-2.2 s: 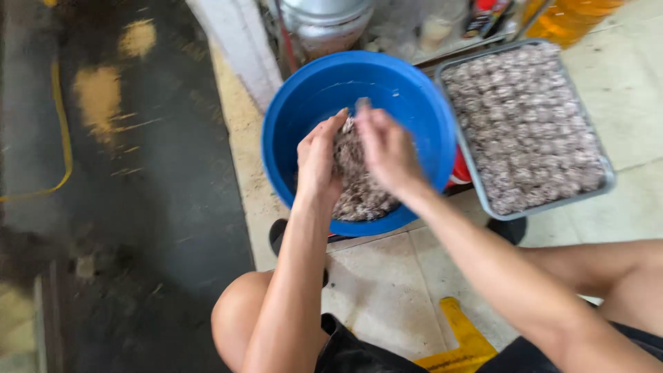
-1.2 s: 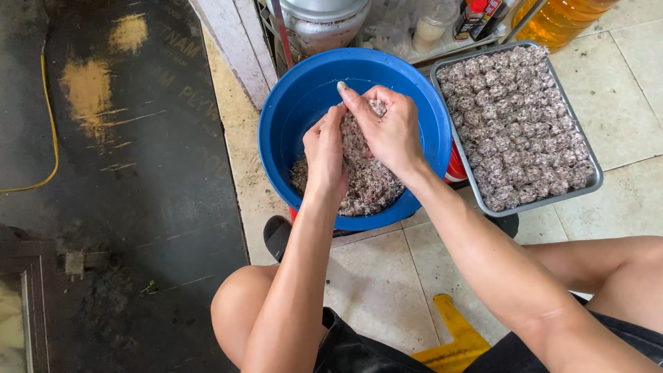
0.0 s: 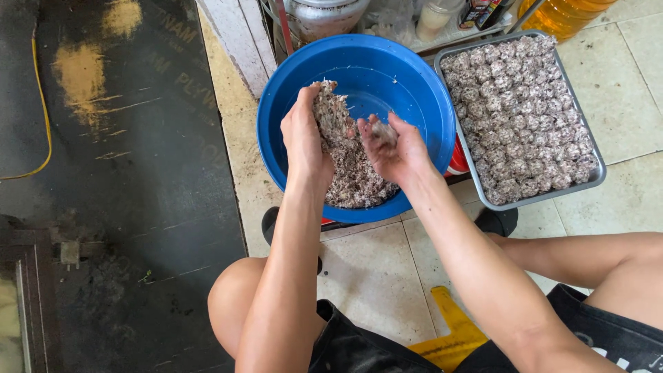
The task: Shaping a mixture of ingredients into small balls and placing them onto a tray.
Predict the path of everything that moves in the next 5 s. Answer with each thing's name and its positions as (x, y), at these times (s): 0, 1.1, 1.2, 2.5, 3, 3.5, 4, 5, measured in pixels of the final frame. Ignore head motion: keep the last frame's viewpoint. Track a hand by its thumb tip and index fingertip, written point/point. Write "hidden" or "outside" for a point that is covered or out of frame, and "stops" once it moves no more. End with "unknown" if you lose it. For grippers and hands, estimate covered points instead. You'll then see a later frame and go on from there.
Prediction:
handful of minced meat mixture: (331, 116) (340, 114) (338, 115) (370, 124) (360, 130) (338, 114) stops
minced meat ball: (383, 134) (482, 100) (514, 106) hidden hidden hidden hidden hidden
minced meat ball: hidden hidden hidden hidden (383, 98) (394, 134) (387, 127) (396, 138)
left hand: (311, 85)/(331, 86) (322, 80)/(344, 82) (321, 81)/(346, 82) (344, 86)/(376, 122) (340, 90)/(369, 116) (309, 80)/(345, 88) (312, 77)/(345, 85) (318, 76)/(349, 86)
right hand: (391, 109)/(374, 119) (497, 74)/(485, 80) (527, 79)/(510, 91) (358, 96)/(364, 107) (353, 88)/(357, 109) (384, 97)/(382, 105) (393, 104)/(384, 110) (402, 103)/(403, 130)

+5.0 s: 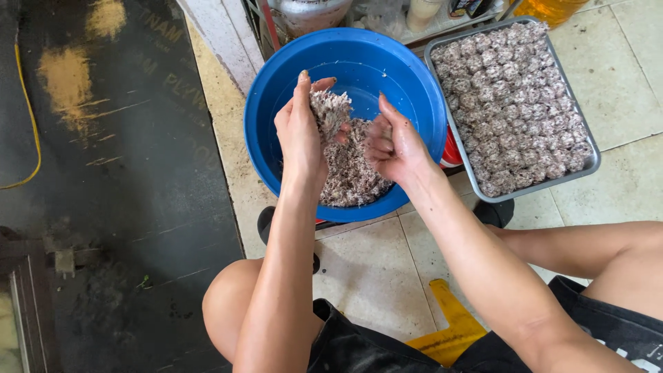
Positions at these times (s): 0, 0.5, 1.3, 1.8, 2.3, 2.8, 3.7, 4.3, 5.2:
handful of minced meat mixture: (329, 113) (332, 112) (359, 121) (355, 116) (333, 119) (324, 113) (324, 111) (322, 112) (348, 116)
minced meat ball: (385, 135) (442, 122) hidden hidden hidden hidden hidden hidden hidden
minced meat ball: hidden hidden hidden hidden (358, 100) (384, 127) (377, 130) (386, 126) (505, 86)
left hand: (303, 74)/(335, 83) (308, 74)/(339, 84) (340, 77)/(371, 95) (313, 77)/(360, 115) (290, 79)/(344, 106) (282, 76)/(337, 86) (284, 71)/(337, 80) (282, 71)/(335, 80) (331, 72)/(361, 91)
right hand: (390, 98)/(392, 126) (442, 79)/(444, 109) (489, 78)/(488, 75) (334, 96)/(344, 108) (357, 67)/(343, 90) (380, 86)/(372, 93) (381, 88)/(366, 109) (399, 91)/(388, 109) (498, 84)/(504, 69)

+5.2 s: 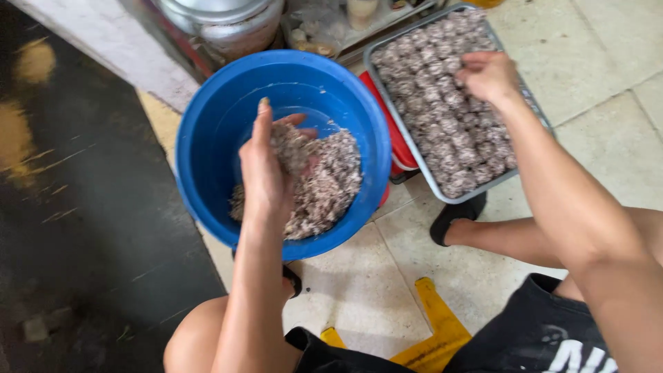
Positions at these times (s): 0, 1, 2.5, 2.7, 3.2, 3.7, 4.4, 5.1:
handful of minced meat mixture: (290, 147) (292, 158) (263, 137) (259, 135) (259, 138) (283, 130) (299, 130) hidden
minced meat ball: hidden (295, 126) (316, 148) (342, 147) (338, 139) (468, 88) (477, 36) hidden
left hand: (260, 106)/(302, 117) (262, 118)/(302, 144) (240, 114)/(272, 109) (238, 113)/(269, 109) (238, 114)/(269, 110) (267, 104)/(293, 106) (287, 104)/(308, 110) (243, 109)/(300, 103)
right hand: (458, 76)/(462, 59) (254, 114)/(295, 137) (320, 119)/(303, 126) (343, 113)/(330, 132) (347, 120)/(333, 122) (480, 49)/(466, 71) (463, 42)/(471, 31) (292, 124)/(295, 106)

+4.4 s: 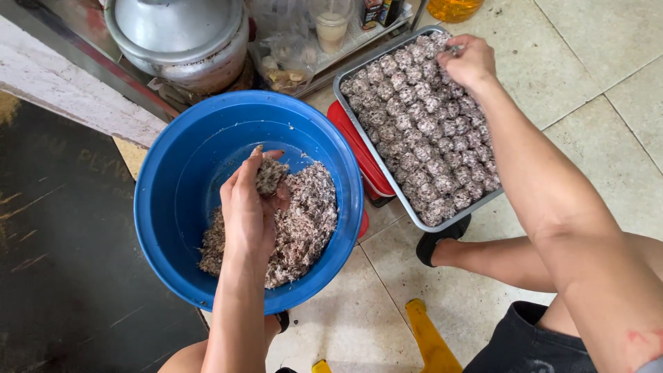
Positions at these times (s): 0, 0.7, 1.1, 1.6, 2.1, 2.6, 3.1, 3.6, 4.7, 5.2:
minced meat ball: hidden (280, 164) (289, 167) (278, 181) (318, 177) (309, 186) (339, 148) (471, 67) hidden hidden
left hand: (254, 152)/(279, 153) (204, 166)/(269, 146) (272, 187)/(272, 166) (257, 182)/(247, 169) (230, 176)/(230, 169) (225, 173)/(227, 167) (229, 170)/(232, 167) (241, 171)/(244, 166) (141, 213)/(163, 193) (120, 219)/(153, 197)
right hand: (440, 58)/(447, 46) (259, 174)/(262, 154) (257, 144)/(277, 169) (277, 145)/(264, 168) (309, 144)/(314, 167) (306, 159)/(299, 169) (348, 127)/(329, 138) (481, 41)/(468, 49) (278, 207)/(259, 162) (284, 206)/(254, 180)

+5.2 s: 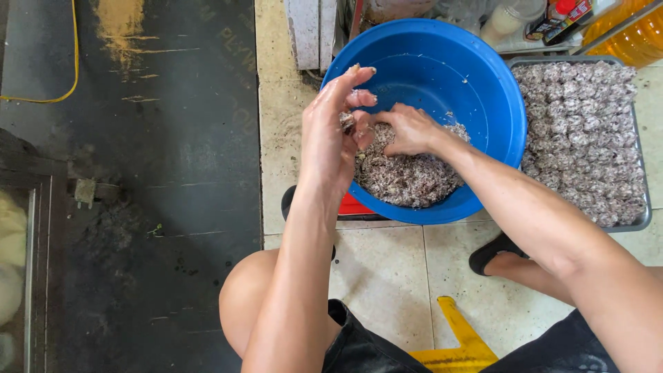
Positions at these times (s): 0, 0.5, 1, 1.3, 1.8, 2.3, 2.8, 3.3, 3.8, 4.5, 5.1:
large lump of minced meat mixture: hidden (414, 91) (402, 112) (413, 124) (435, 133) (411, 128) (408, 119) (405, 117) (391, 100) (384, 100) (393, 92)
minced meat ball: hidden hidden hidden hidden (465, 115) (470, 113) (459, 118) (465, 112) (456, 124) (428, 137) (444, 130)
left hand: (350, 72)/(368, 70) (357, 72)/(369, 72) (379, 82)/(396, 80) (393, 96)/(405, 93) (420, 105)/(426, 110) (392, 93)/(411, 95) (381, 91)/(398, 93) (376, 90)/(398, 88) (349, 75)/(373, 67) (346, 75)/(367, 65) (361, 64)/(388, 52)
right hand: (389, 154)/(372, 119) (411, 113)/(400, 77) (449, 94)/(448, 99) (460, 101)/(444, 109) (440, 100)/(451, 123) (492, 72)/(463, 97) (427, 124)/(423, 111) (437, 118)/(434, 106) (447, 99)/(439, 89) (442, 111)/(423, 116) (459, 103)/(440, 108)

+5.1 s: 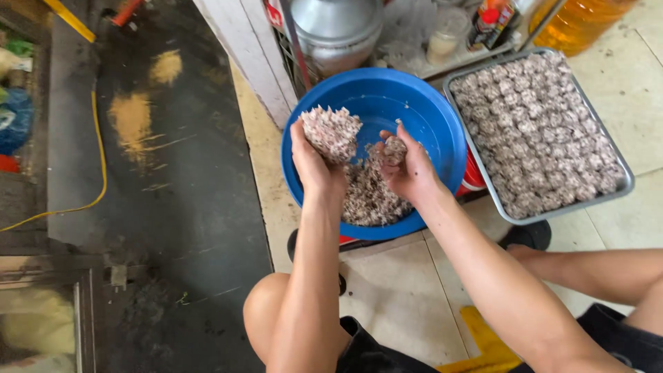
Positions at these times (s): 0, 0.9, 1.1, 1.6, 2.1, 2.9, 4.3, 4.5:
large lump of minced meat mixture: (331, 133) (331, 131) (335, 131) (344, 137) (349, 139) (358, 138) (333, 126) (334, 126)
minced meat ball: (393, 150) (475, 121) (560, 128) (527, 147) hidden hidden hidden hidden
minced meat ball: hidden hidden hidden hidden hidden (380, 121) (386, 153) (400, 160)
left hand: (297, 119)/(318, 104) (302, 118)/(324, 101) (307, 115)/(328, 100) (317, 117)/(339, 106) (313, 118)/(337, 110) (340, 131)/(364, 119) (305, 121)/(331, 103) (305, 119)/(332, 104)
right hand: (397, 125)/(384, 133) (494, 81)/(479, 101) (580, 103)/(553, 117) (525, 143)/(532, 136) (426, 158)/(424, 145) (354, 111)/(367, 123) (395, 137)/(388, 141) (403, 132)/(391, 146)

